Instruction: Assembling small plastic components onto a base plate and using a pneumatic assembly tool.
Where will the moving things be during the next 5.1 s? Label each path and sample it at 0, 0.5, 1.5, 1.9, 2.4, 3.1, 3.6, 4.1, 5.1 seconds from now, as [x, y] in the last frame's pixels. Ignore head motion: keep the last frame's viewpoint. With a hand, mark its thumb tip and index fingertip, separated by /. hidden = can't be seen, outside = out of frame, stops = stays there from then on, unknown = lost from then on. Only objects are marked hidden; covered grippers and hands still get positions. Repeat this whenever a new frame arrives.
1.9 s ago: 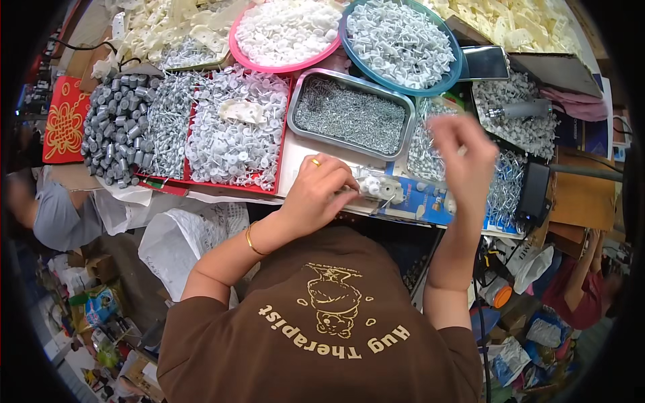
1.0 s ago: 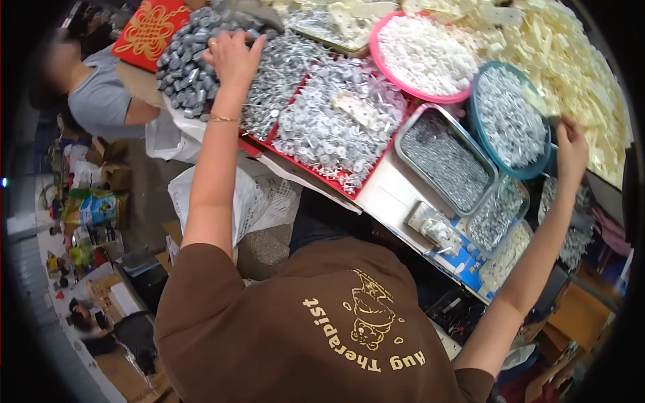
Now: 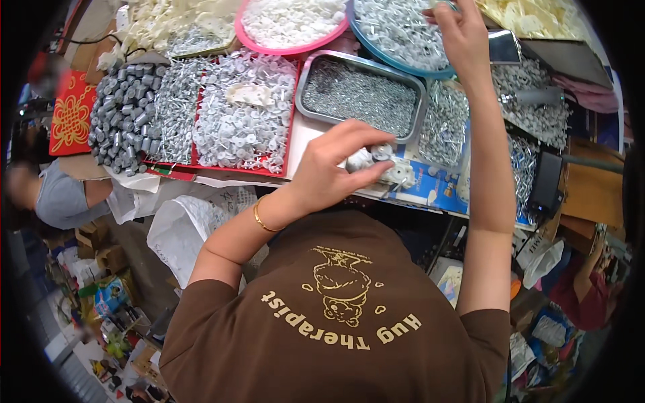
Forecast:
cream perforated cover plate: [444, 8] [470, 137] [389, 168] [385, 170] [392, 169] stops
cream base plate with gears: [391, 170] [407, 179] hidden hidden hidden hidden hidden hidden hidden
left hand: [387, 167]/[391, 139] [400, 184]/[411, 168] [363, 177]/[363, 168] [368, 186]/[371, 157] [375, 184]/[380, 158] [375, 184]/[384, 162] [375, 185]/[379, 164] [365, 182]/[382, 160] [367, 179]/[379, 159]
right hand: [439, 3]/outside [459, 142]/[472, 115] [390, 181]/[398, 157] [391, 186]/[393, 157] [404, 187]/[407, 159] [404, 189]/[409, 160] [406, 186]/[409, 157] [404, 187]/[407, 162] [384, 207]/[397, 192]

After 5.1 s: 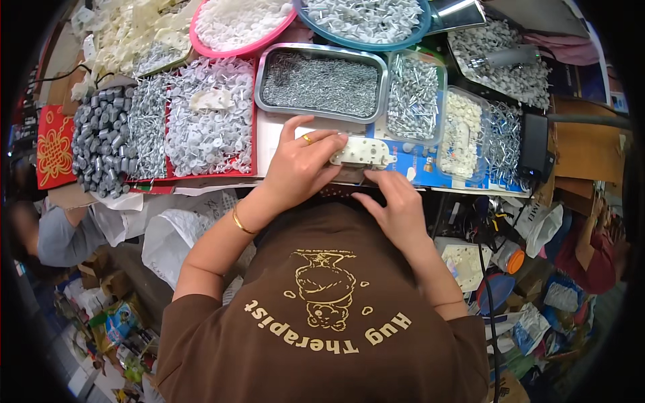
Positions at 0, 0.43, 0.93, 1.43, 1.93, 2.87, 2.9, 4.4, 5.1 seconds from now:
left hand: [337, 167]/[345, 145] [350, 166]/[343, 141] [338, 167]/[341, 143] [326, 133]/[328, 112] [318, 94]/[314, 93] [316, 89]/[312, 90] [316, 90]/[312, 91] [321, 141]/[321, 137] [325, 106]/[324, 106]
right hand: [360, 193]/[371, 175] [359, 182]/[368, 174] [458, 126]/[461, 127] [468, 131]/[468, 128] [394, 164]/[397, 156] [382, 111]/[383, 104] [377, 102]/[378, 97] [365, 142]/[369, 137] [377, 100]/[380, 95]

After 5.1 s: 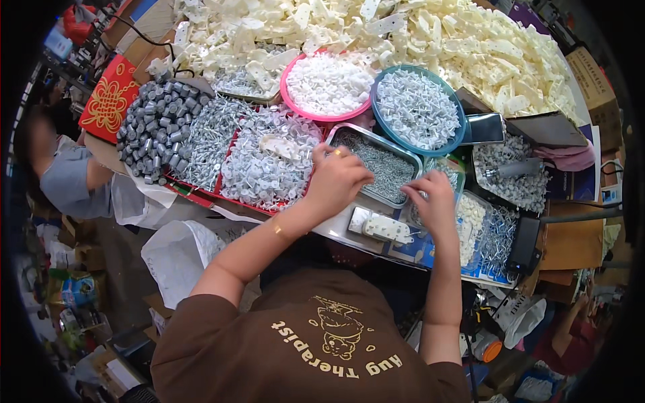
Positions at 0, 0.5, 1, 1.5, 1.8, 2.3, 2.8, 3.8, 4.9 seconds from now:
gray electric screwdriver: [516, 169] [516, 169] [516, 169] [516, 169] [518, 167] [553, 173] [493, 231] [485, 236] [490, 238]
cream perforated cover plate: [387, 229] [387, 229] [397, 229] [390, 228] [384, 227] [384, 227] [389, 227] [401, 228] hidden
left hand: [368, 183]/[368, 183] [367, 169]/[367, 168] [382, 238]/[382, 236] [373, 241]/[385, 234] [368, 175]/[369, 169] [373, 169]/[367, 168] [398, 243]/[395, 238] [399, 240]/[400, 233] [404, 248]/[402, 239]
right hand: [408, 189]/[411, 185] [401, 183]/[403, 176] [415, 215]/[418, 214] [415, 218]/[415, 218] [506, 158]/[531, 169] [542, 157]/[550, 163] [497, 222]/[466, 202] [495, 229]/[465, 207] [480, 225]/[460, 213]

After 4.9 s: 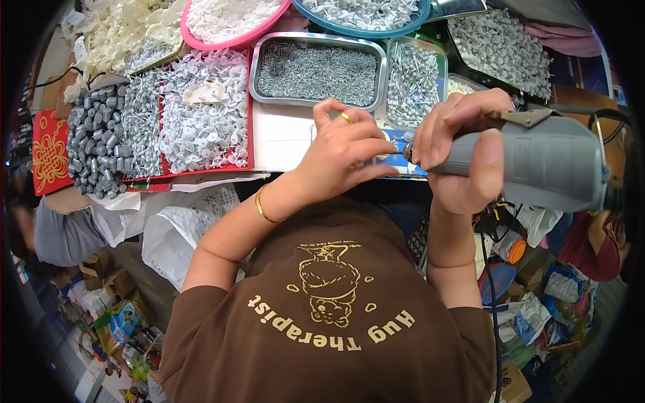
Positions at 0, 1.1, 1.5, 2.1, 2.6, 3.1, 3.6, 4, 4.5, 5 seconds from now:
gray electric screwdriver: [519, 159] [469, 117] [443, 105] [374, 102] [388, 155] [457, 146] [546, 103] [525, 42] [510, 53] [510, 53]
cream perforated cover plate: hidden [381, 141] [362, 142] [340, 145] [338, 145] [356, 139] [354, 140] [241, 153] hidden hidden
left hand: [390, 164]/[384, 154] [382, 153]/[383, 123] [348, 161]/[335, 133] [348, 157]/[336, 135] [342, 157]/[338, 137] [351, 157]/[341, 133] [331, 155]/[331, 130] [214, 159]/[215, 130] [152, 213]/[146, 218] [185, 104]/[190, 85]
right hand: [493, 129]/[454, 110] [415, 104]/[408, 105] [405, 95]/[394, 99] [306, 120]/[321, 105] [321, 167]/[336, 131] [379, 134]/[382, 131] [473, 58]/[457, 46] [526, 38]/[516, 33] [498, 114]/[502, 116] [493, 108]/[501, 107]

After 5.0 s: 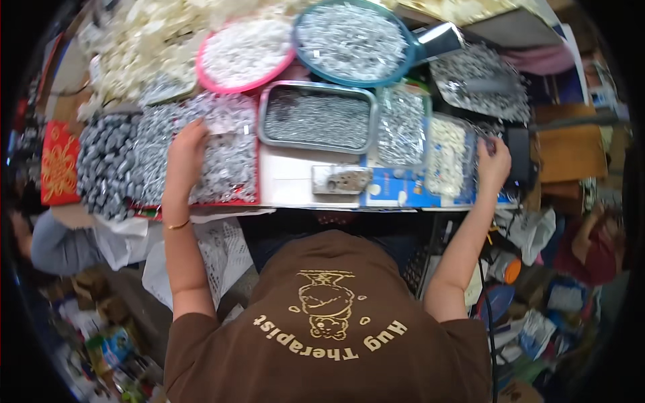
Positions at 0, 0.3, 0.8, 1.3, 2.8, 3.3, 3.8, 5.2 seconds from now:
cream plastic base plate: [227, 125] [215, 119] [356, 175] [360, 183] [358, 181] [357, 181] [347, 181] [347, 181]
thin metal axle rod: hidden hidden hidden [395, 174] hidden [365, 196] stops
left hand: [200, 138]/[205, 120] [202, 140]/[203, 131] [338, 191]/[345, 179] [345, 199]/[352, 188] [350, 192]/[350, 183] [351, 192]/[355, 181] [212, 130]/[205, 131] [355, 183]/[351, 179]
right hand: [479, 142]/[487, 140] [483, 144]/[488, 144] [511, 144]/[511, 138] [408, 165]/[399, 152] [359, 213]/[362, 207] [401, 148]/[404, 146] [385, 168]/[385, 162] [397, 70]/[398, 71]

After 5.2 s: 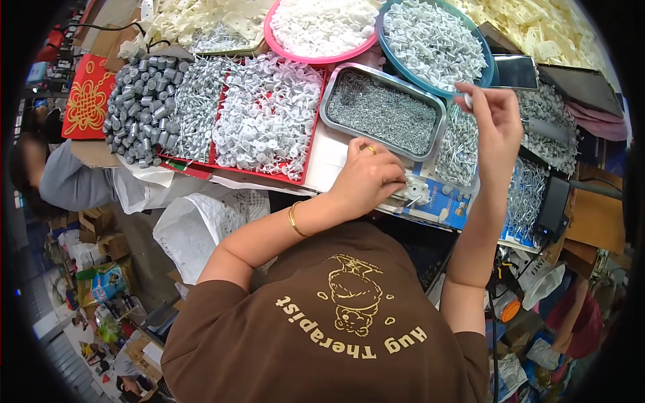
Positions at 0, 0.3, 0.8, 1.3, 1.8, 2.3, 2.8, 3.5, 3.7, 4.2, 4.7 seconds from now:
small white gear with shaft: [468, 101] [458, 140] [461, 148] [405, 146] [396, 168] hidden hidden hidden hidden hidden hidden
small white plastic gear: hidden hidden [361, 102] [390, 147] [395, 165] hidden hidden hidden hidden hidden hidden
small pale gray gear: hidden hidden hidden hidden hidden hidden hidden hidden [222, 30] [389, 141] [391, 167]
tiny metal spring: hidden hidden hidden hidden hidden hidden [421, 138] [434, 146] [448, 157] [398, 146] hidden
left hand: [402, 187]/[399, 182] [355, 88]/[354, 87] [361, 104]/[360, 94] [379, 141]/[383, 137] [383, 161]/[384, 159] [405, 188]/[401, 178] [221, 32]/[215, 35] [222, 32]/[217, 33] [225, 30]/[223, 31] [380, 143]/[380, 135] [386, 173]/[383, 164]
right hand: [475, 89]/[475, 89] [462, 143]/[466, 136] [473, 145]/[468, 143] [414, 143]/[416, 145] [405, 107]/[411, 107] [398, 105]/[408, 107] [423, 142]/[426, 136] [437, 152]/[439, 146] [457, 157]/[460, 153] [408, 149]/[401, 138] [414, 166]/[420, 156]

